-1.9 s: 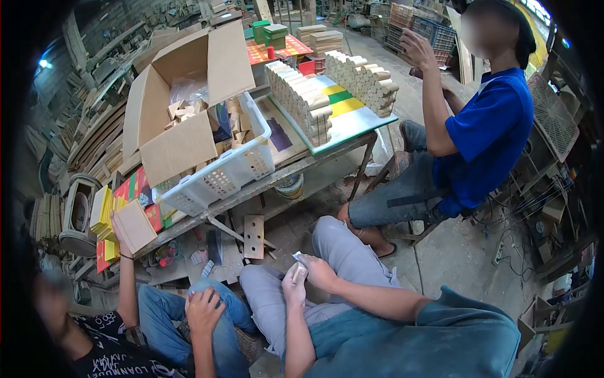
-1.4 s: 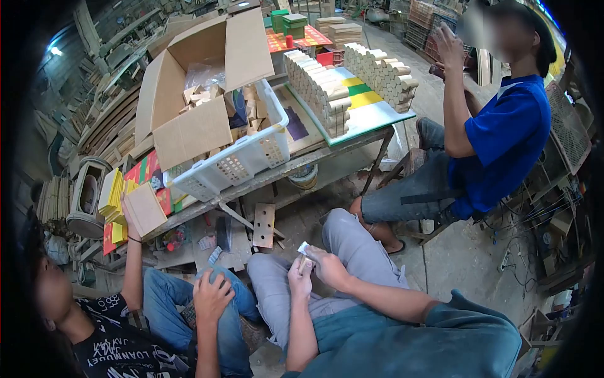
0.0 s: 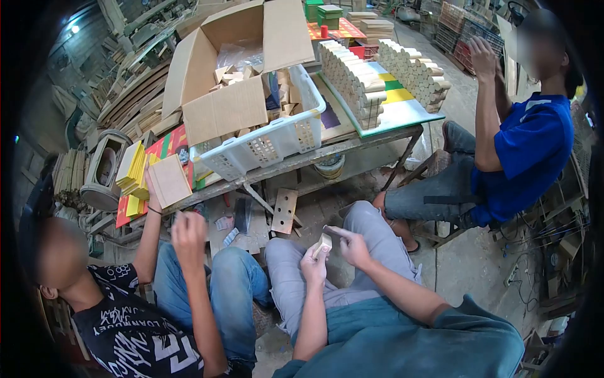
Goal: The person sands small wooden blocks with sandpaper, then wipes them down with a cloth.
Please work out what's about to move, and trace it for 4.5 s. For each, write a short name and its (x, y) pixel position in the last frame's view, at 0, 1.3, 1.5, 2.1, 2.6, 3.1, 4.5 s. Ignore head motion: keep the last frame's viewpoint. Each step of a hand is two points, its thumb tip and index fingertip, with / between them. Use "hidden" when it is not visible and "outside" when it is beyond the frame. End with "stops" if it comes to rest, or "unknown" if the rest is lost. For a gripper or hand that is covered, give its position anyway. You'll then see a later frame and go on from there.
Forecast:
sandpaper piece with white printed backing: (331, 232) (325, 241) (333, 241) (332, 240) (328, 237) (330, 243) (326, 247)
right hand: (342, 239)/(330, 229) (334, 249)/(324, 237) (334, 254)/(328, 239) (336, 251)/(328, 236) (336, 250)/(328, 235) (336, 249)/(327, 239) (333, 258)/(324, 243)

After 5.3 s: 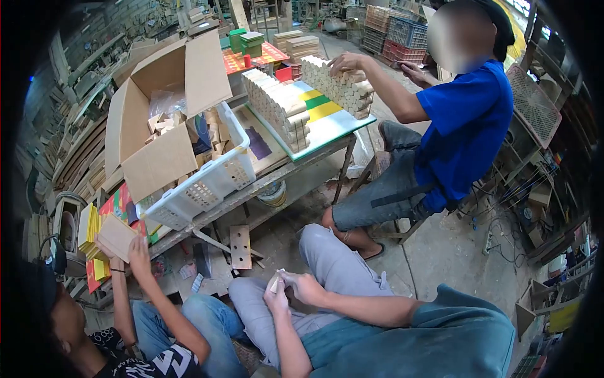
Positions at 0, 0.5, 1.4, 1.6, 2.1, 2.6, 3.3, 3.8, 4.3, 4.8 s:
small triangular wooden block: (276, 283) (280, 282) (279, 281) (277, 282) (274, 285) (280, 279) (286, 269) (278, 277) (279, 277) (279, 283)
sandpaper piece with white printed backing: (283, 276) (288, 273) (286, 269) (283, 271) (279, 274) (284, 267) (290, 260) (285, 265) (281, 271) (281, 279)
left hand: (282, 278)/(281, 273) (282, 278)/(281, 273) (281, 276)/(281, 271) (281, 278)/(280, 273) (276, 279)/(279, 275) (283, 275)/(281, 270) (282, 276)/(280, 270) (280, 273)/(280, 269) (274, 275)/(282, 268) (270, 277)/(282, 273)
right hand: (294, 283)/(281, 272) (293, 282)/(281, 270) (292, 280)/(281, 269) (290, 281)/(281, 268) (291, 279)/(283, 261) (292, 277)/(280, 265) (297, 268)/(284, 257) (289, 269)/(279, 258) (292, 279)/(277, 270) (292, 285)/(279, 276)

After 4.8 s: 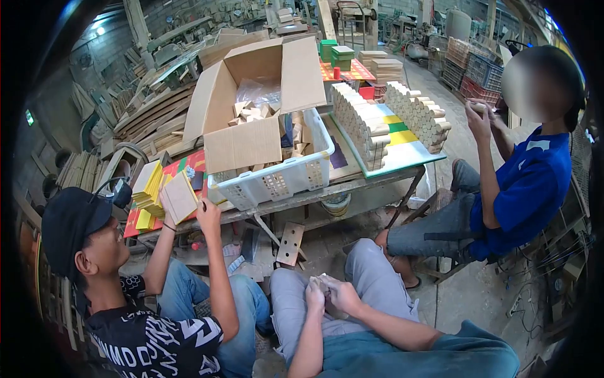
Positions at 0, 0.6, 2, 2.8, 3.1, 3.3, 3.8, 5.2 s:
small triangular wooden block: (318, 285) (322, 285) (325, 281) (322, 282) (322, 282) (321, 280) (335, 276) (322, 281)
sandpaper piece with white printed backing: (324, 281) (332, 273) (332, 274) (331, 276) (330, 274) (332, 274) (342, 265) (329, 272)
left hand: (312, 277)/(324, 277) (312, 276)/(322, 276) (327, 277)/(329, 281) stops
right hand: (331, 289)/(323, 278) (334, 284)/(328, 270) (335, 283)/(331, 270) (336, 282)/(329, 267) (335, 281)/(330, 266) (338, 281)/(333, 266) (345, 273)/(336, 260) (336, 284)/(328, 270)

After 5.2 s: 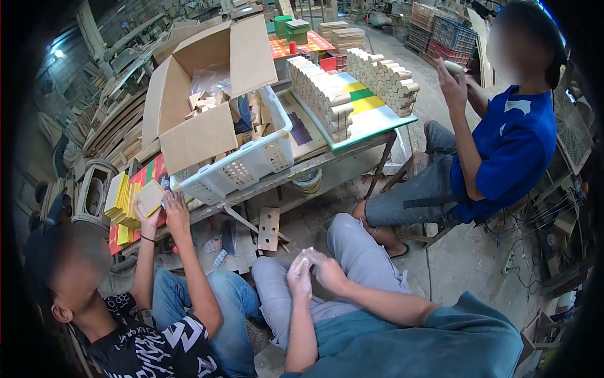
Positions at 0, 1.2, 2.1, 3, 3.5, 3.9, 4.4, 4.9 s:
sandpaper piece with white printed backing: (309, 255) (304, 257) (302, 250) (304, 253) (299, 258) (312, 242) (300, 257) (314, 249)

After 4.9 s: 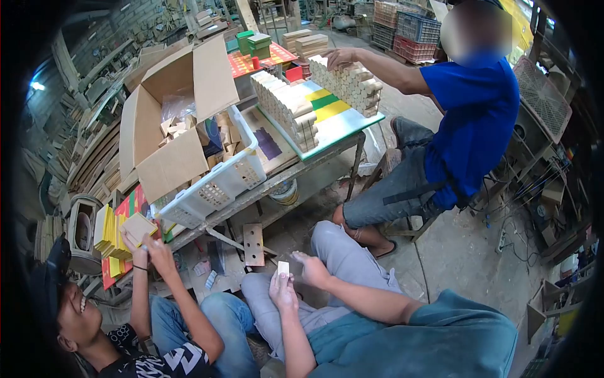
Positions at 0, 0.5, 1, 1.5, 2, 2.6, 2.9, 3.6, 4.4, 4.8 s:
small triangular wooden block: (283, 269) (287, 278) (288, 280) (303, 296) (299, 302) (301, 292) (306, 287) (312, 285) (313, 289) (307, 298)
sandpaper piece with white printed backing: (297, 259) (290, 271) (293, 274) (311, 281) (303, 291) (316, 236) (316, 273) (306, 308) (318, 317) (307, 242)
left hand: (283, 274)/(280, 268) (284, 277)/(286, 271) (293, 277)/(288, 268) (302, 299)/(294, 286) (308, 298)/(297, 283) (299, 305)/(285, 283) (310, 293)/(285, 276) (293, 297)/(302, 282) (287, 295)/(299, 283) (288, 290)/(306, 281)
right hand: (302, 267)/(291, 255) (297, 280)/(287, 269) (306, 282)/(292, 271) (331, 290)/(310, 288) (324, 292)/(301, 292) (331, 249)/(317, 237) (315, 290)/(308, 279) (329, 310)/(303, 309) (336, 306)/(313, 314) (336, 245)/(311, 240)

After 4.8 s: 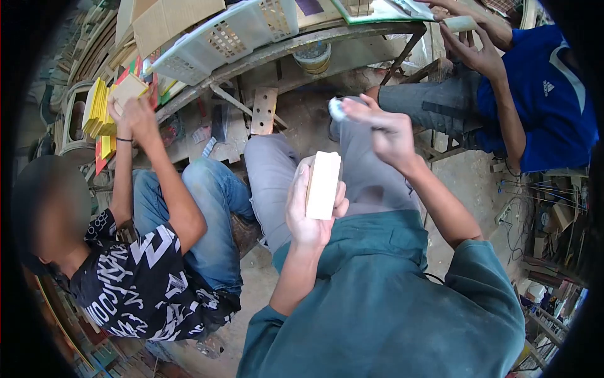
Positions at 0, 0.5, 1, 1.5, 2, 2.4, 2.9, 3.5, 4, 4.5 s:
small triangular wooden block: (323, 185) (307, 151) (311, 162) (307, 175) (307, 169) (324, 170) (300, 168) (312, 170) (303, 177) (306, 166)
sandpaper piece with white printed backing: (339, 109) (327, 113) (336, 125) (349, 130) (352, 119) (339, 144) (331, 151) (318, 157) (311, 167) (302, 176)
left hand: (299, 167)/(327, 160) (304, 145)/(311, 132) (324, 172)/(304, 140) (323, 186)/(301, 155) (304, 179)/(297, 154) (331, 174)/(325, 157) (299, 170)/(301, 159) (300, 162)/(313, 151) (288, 163)/(310, 165) (297, 162)/(309, 161)
right hand: (374, 125)/(345, 107) (350, 150)/(337, 121) (358, 147)/(329, 132) (374, 152)/(356, 132) (370, 141)/(352, 123) (357, 165)/(339, 148) (351, 169)/(332, 149) (334, 176)/(317, 156) (321, 181)/(309, 164) (316, 187)/(301, 174)

